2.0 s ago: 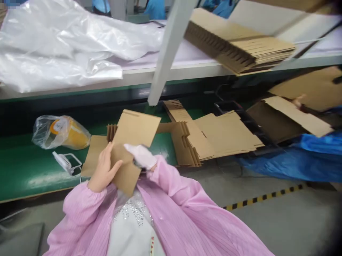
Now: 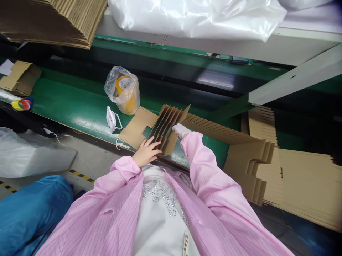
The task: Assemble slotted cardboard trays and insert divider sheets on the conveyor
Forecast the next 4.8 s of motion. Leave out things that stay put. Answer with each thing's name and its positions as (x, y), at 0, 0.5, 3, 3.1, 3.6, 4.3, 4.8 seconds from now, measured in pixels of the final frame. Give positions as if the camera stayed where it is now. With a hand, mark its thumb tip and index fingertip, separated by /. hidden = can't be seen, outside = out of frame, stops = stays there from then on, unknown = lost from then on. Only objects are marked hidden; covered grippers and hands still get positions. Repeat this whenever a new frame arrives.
notched cardboard divider sheet: (138, 127) (138, 127) (138, 127) (138, 127) (141, 127) (139, 118) (217, 134)
left hand: (155, 157)/(161, 153) (154, 154)/(161, 153) (137, 129)/(138, 125) (135, 129)/(133, 123) (135, 129)/(130, 125) (131, 119)/(127, 119) (178, 141)/(172, 137)

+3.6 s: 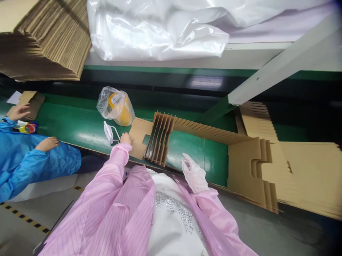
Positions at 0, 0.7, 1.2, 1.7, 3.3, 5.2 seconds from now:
notched cardboard divider sheet: (138, 137) (133, 130) (200, 139) (195, 145) (179, 140) hidden
left hand: (133, 140)/(128, 136) (127, 131)/(123, 132) (167, 149)/(161, 145) (163, 167)/(166, 166) (164, 165)/(165, 164) (166, 168)/(167, 166)
right hand: (183, 164)/(182, 156) (179, 163)/(175, 157) (194, 159)/(188, 148) (199, 148)/(194, 147) (176, 142)/(173, 141) unknown

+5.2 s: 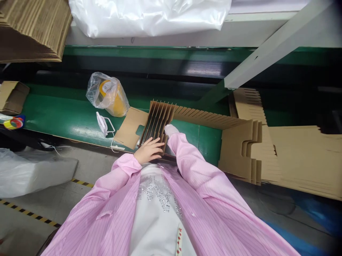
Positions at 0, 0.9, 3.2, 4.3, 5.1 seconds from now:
notched cardboard divider sheet: (130, 128) (131, 123) hidden (187, 125) (183, 126)
left hand: (160, 157)/(161, 155) (135, 130)/(125, 121) (164, 155)/(164, 154) stops

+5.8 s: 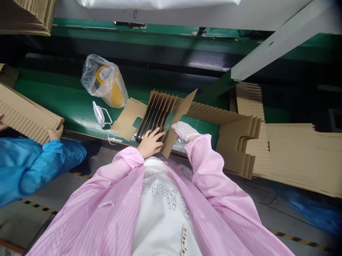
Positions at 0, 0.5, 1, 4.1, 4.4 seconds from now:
notched cardboard divider sheet: (176, 122) (179, 120) (184, 119) hidden (178, 120)
right hand: (178, 134)/(176, 136) (179, 132)/(178, 135) (186, 132)/(184, 134) unknown

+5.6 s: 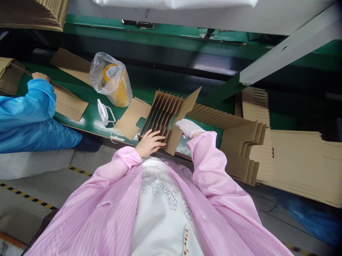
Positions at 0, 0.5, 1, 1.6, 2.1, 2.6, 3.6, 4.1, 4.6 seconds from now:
notched cardboard divider sheet: (132, 118) (132, 118) (132, 118) (134, 119) (133, 110) (157, 101) (206, 132) (200, 125) (186, 120)
left hand: (159, 147)/(165, 146) (159, 147)/(165, 146) (127, 121)/(129, 117) (127, 124)/(121, 119) (123, 118)/(122, 118) (135, 123)/(135, 119) (163, 148)/(169, 149) stops
right hand: (180, 132)/(178, 134) (172, 131)/(169, 130) (171, 123)/(170, 132) (185, 141)/(182, 140) (142, 141)/(140, 130) (161, 125)/(157, 118) (205, 132)/(205, 139) (205, 133)/(201, 134) (190, 136)/(187, 132)

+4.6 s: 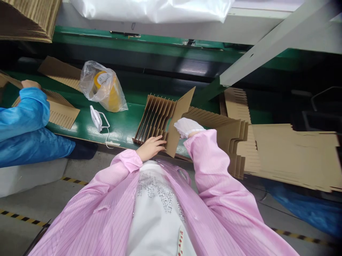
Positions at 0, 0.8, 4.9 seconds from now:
right hand: (183, 136)/(180, 132) (182, 136)/(178, 137) (170, 129)/(173, 128)

